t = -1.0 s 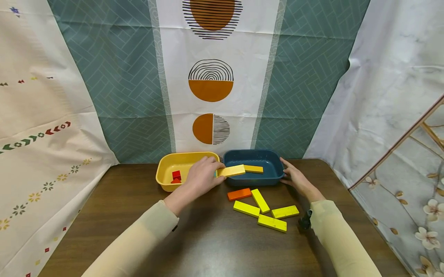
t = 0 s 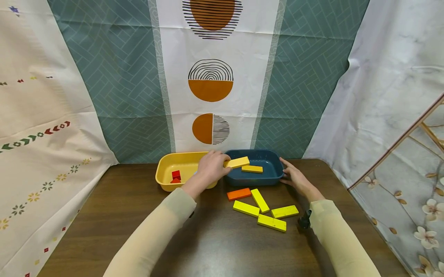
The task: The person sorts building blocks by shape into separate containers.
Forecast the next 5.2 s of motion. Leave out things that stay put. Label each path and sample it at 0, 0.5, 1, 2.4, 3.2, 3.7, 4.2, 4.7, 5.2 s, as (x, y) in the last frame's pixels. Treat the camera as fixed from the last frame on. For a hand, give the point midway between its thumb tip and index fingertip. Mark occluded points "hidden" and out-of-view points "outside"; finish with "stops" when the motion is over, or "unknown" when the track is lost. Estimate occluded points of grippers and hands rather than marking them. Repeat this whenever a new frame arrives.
golden-yellow long block: (237, 162) (240, 164) (244, 165) (240, 176) stops
left hand: (229, 165) (231, 166) (236, 167) (244, 166) (246, 180) (242, 192) (240, 203) (240, 208) (238, 208)

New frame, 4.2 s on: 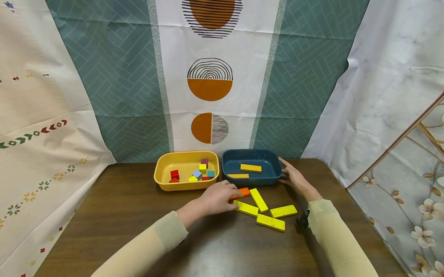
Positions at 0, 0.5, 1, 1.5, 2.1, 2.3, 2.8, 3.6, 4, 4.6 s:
bright yellow long block: (246, 208) (246, 208) (245, 208) (245, 208) (245, 209) (245, 209) (245, 206) (246, 193) (244, 180) (237, 164)
left hand: (239, 203) (239, 207) (237, 208) (237, 209) (237, 210) (237, 209) (236, 207) (238, 195) (236, 184) (229, 167)

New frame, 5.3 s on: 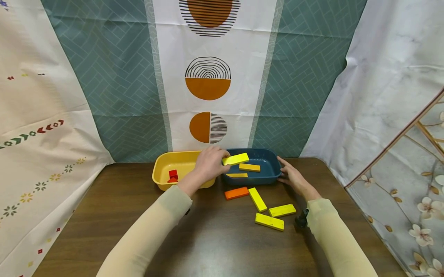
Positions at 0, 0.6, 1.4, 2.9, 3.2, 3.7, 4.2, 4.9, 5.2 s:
bright yellow long block: (235, 159) (239, 162) (244, 163) (252, 177) stops
left hand: (227, 162) (232, 164) (236, 164) (244, 163) (246, 162) (250, 162) (254, 170) (257, 186) (258, 195)

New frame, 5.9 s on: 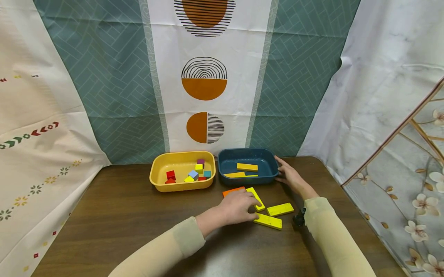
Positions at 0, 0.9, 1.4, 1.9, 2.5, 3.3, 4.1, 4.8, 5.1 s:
bright yellow long block with dark specks: (268, 221) (267, 221) (267, 221) (268, 222) (267, 222) (259, 206) (250, 183) (242, 166) (240, 162)
left hand: (257, 214) (258, 220) (257, 222) (257, 223) (257, 221) (249, 207) (241, 185) (232, 169) (231, 165)

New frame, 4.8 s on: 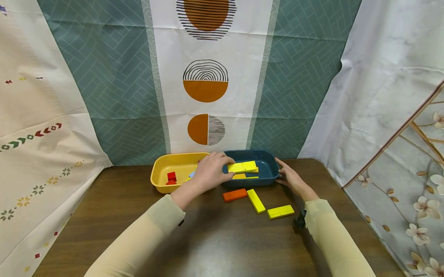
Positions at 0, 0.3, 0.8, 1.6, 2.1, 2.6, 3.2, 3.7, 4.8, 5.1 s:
left hand: (232, 170) (231, 167) (231, 163) (236, 164) (237, 165) (236, 166) (237, 167) (237, 165) (257, 181) (260, 190)

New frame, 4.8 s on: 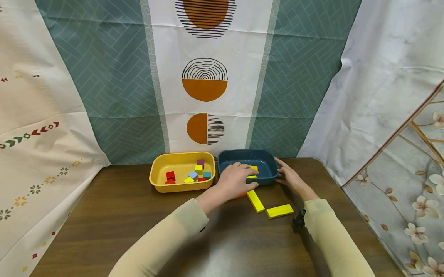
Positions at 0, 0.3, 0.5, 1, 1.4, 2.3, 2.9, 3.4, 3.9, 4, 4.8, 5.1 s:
bright yellow long block: (280, 211) (280, 211) (280, 211) (280, 211) (280, 211) (281, 211) (281, 211) (278, 207) (272, 201) (271, 198) (256, 181) (251, 174)
left hand: (256, 180) (259, 189) (260, 197) (267, 210) (270, 214) (271, 215) (271, 215) (269, 210) (263, 204) (262, 201) (247, 183) (241, 176)

